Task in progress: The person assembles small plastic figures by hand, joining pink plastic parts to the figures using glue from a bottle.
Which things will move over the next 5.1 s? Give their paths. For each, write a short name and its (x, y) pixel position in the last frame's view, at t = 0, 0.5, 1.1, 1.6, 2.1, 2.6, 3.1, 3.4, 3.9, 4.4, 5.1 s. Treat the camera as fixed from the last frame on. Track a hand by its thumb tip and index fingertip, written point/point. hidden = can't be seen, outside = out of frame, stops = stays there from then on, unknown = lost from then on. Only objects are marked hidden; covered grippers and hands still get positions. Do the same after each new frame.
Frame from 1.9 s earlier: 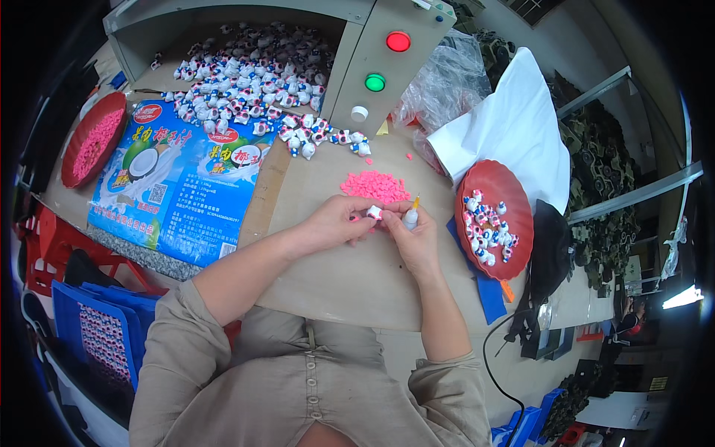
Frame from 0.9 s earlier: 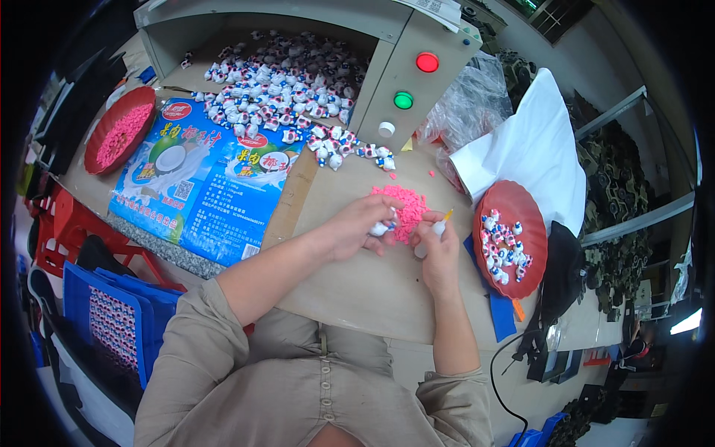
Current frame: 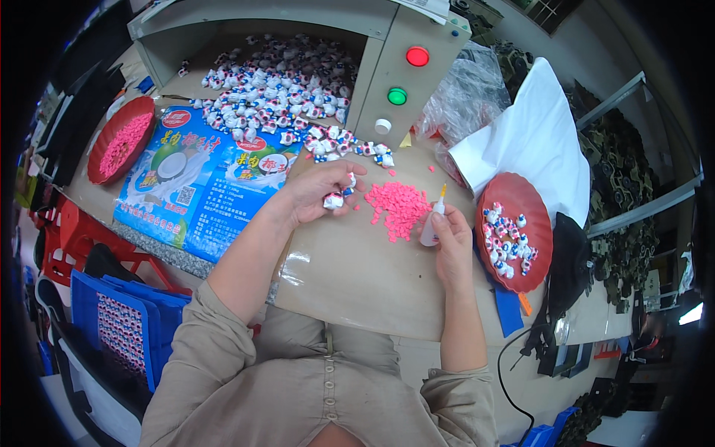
small glue bottle with yellow nozzle: (432, 225) (438, 218) (412, 228) (421, 225) (435, 218) (456, 227) (446, 231) (445, 231) (444, 232) (445, 232) (458, 227)
white figure with blue and pink markings: (350, 183) (380, 207) (369, 201) (382, 210) (398, 222) (396, 218) stops
white figure with blue and pink markings: (333, 201) (353, 236) (371, 224) (389, 231) (380, 218) (376, 216) stops
left hand: (351, 181)/(365, 176) (388, 217)/(392, 209) (372, 190)/(377, 190) (395, 209)/(399, 209) (399, 230)/(399, 216) stops
right hand: (435, 216)/(434, 206) (444, 219)/(439, 206) (397, 238)/(405, 223) (403, 228)/(414, 221) (437, 215)/(439, 204) (460, 227)/(460, 218) (446, 230)/(450, 223) (445, 230)/(449, 223) (440, 233)/(446, 227) (441, 232)/(449, 227) (460, 227)/(461, 221)

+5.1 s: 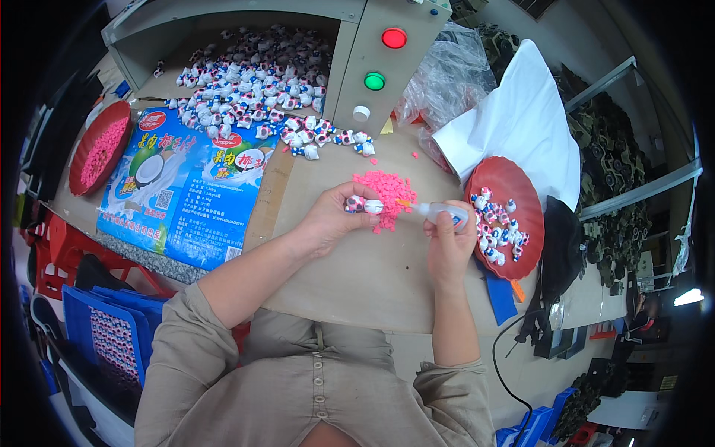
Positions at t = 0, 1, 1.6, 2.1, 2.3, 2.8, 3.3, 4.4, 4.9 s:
small glue bottle with yellow nozzle: (444, 213) (430, 219) (428, 220) (430, 220) (446, 207) (432, 220) (411, 231) stops
white figure with blue and pink markings: (373, 206) (376, 208) (375, 208) (373, 205) (374, 204) (369, 196) (378, 207) (381, 222) (379, 215)
white figure with blue and pink markings: (354, 203) (356, 206) (355, 206) (354, 204) (355, 203) (350, 199) (358, 205) (363, 217) (359, 212)
left hand: (379, 223)/(379, 202) (380, 221)/(380, 204) (380, 222)/(380, 205) (380, 218)/(380, 201) (380, 218)/(380, 200) (374, 206)/(375, 193) (381, 221)/(383, 203) (381, 235)/(388, 220) (381, 221)/(384, 213)
right hand: (445, 214)/(446, 207) (429, 217)/(434, 211) (425, 219)/(432, 214) (425, 220)/(435, 214) (449, 210)/(453, 201) (413, 224)/(421, 217) (397, 231)/(402, 223) (391, 226)/(394, 220) (390, 225)/(390, 219)

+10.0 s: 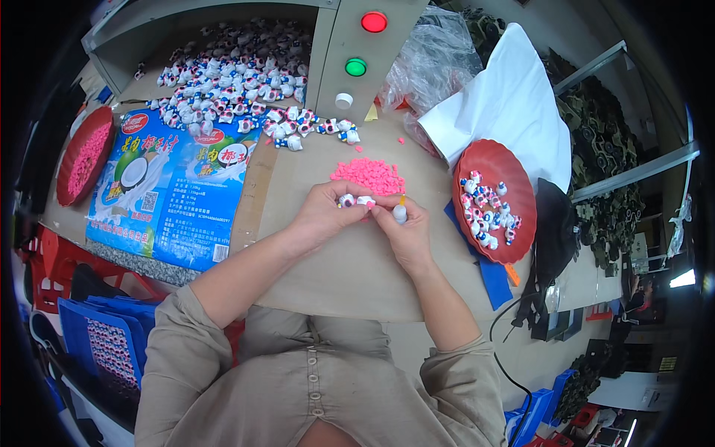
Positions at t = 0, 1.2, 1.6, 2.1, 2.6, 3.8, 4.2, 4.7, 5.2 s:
small glue bottle with yellow nozzle: (400, 212) (392, 176) (399, 189) (432, 178) (425, 196) (416, 200) (418, 200) (419, 201) (433, 185)
white figure with blue and pink markings: (365, 201) (473, 199) hidden hidden hidden hidden hidden hidden hidden
white figure with blue and pink markings: (346, 201) (457, 193) (409, 179) (354, 166) (362, 184) (365, 187) (364, 184) stops
tiny pink plastic part: (370, 206) (481, 203) hidden hidden hidden hidden hidden hidden hidden
left hand: (367, 209)/(371, 198) (468, 208)/(470, 197) (392, 160)/(404, 147) (350, 158)/(354, 152) (364, 197)/(373, 179) (363, 198)/(373, 183) (363, 199)/(373, 181) stops
right hand: (376, 209)/(374, 202) (394, 193)/(395, 176) (410, 187)/(403, 171) (436, 182)/(437, 172) (426, 196)/(428, 187) (412, 203)/(421, 196) (414, 200)/(422, 195) (416, 200)/(421, 195) (426, 192)/(439, 180)

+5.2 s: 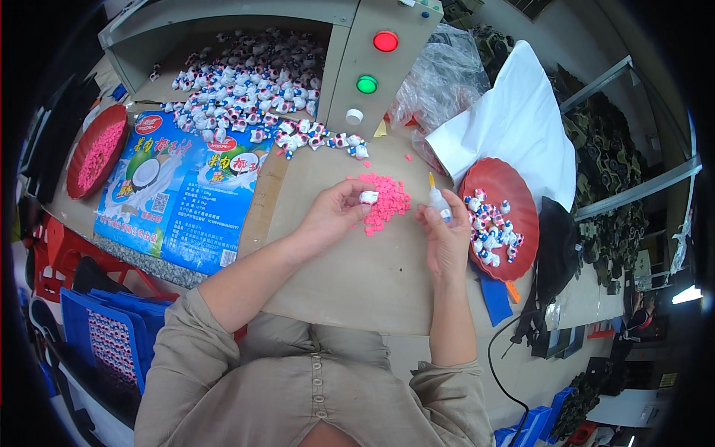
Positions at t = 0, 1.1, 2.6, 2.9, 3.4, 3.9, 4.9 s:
small glue bottle with yellow nozzle: (439, 202) (405, 233) (417, 219) (420, 223) (412, 227) (412, 221) (428, 217)
white figure with blue and pink markings: (369, 197) (360, 178) (382, 217) (383, 213) (377, 215) (378, 211) hidden
left hand: (371, 211)/(378, 193) (363, 189)/(368, 173) (377, 225)/(394, 212) (380, 223)/(393, 206) (379, 222)/(389, 213) (378, 217)/(388, 211) (297, 138)/(294, 135)
right hand: (432, 210)/(445, 198) (388, 236)/(393, 228) (393, 221)/(395, 219) (394, 222)/(396, 216) (388, 225)/(390, 220) (390, 221)/(389, 217) (405, 216)/(407, 208)

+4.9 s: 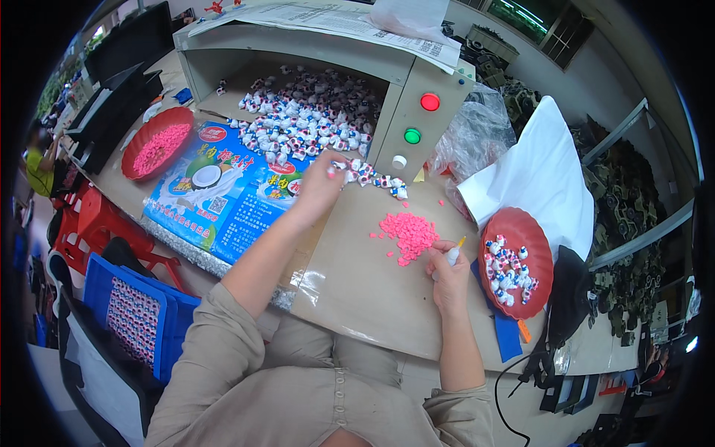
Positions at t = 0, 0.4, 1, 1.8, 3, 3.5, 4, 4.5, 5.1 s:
small glue bottle with yellow nozzle: (452, 256) (453, 255) (441, 250) (458, 248) (441, 253) (440, 254) (443, 253) (463, 244) (434, 265)
bunch of white, blue and pink figures: (353, 170) (365, 175) (384, 197) stops
white figure with blue and pink markings: hidden hidden (359, 225) (397, 227) (398, 239) (399, 238) (398, 236) (398, 235) (393, 225)
white figure with blue and pink markings: hidden hidden (340, 222) (378, 233) (381, 241) (381, 242) (381, 240) (381, 240) (376, 231)
left hand: (348, 174)/(345, 171) (356, 174)/(354, 164) (364, 224)/(357, 211) (398, 241)/(403, 222) (399, 253)/(403, 236) (402, 253)/(403, 236) (402, 251)/(403, 235) (402, 249)/(402, 232) (396, 235)/(400, 221)
right hand: (433, 253)/(436, 247) (433, 253)/(437, 249) (448, 245)/(444, 240) (464, 247)/(462, 240) (438, 255)/(443, 248) (436, 255)/(445, 247) (439, 254)/(445, 247) (454, 248)/(462, 239) (419, 268)/(426, 259)

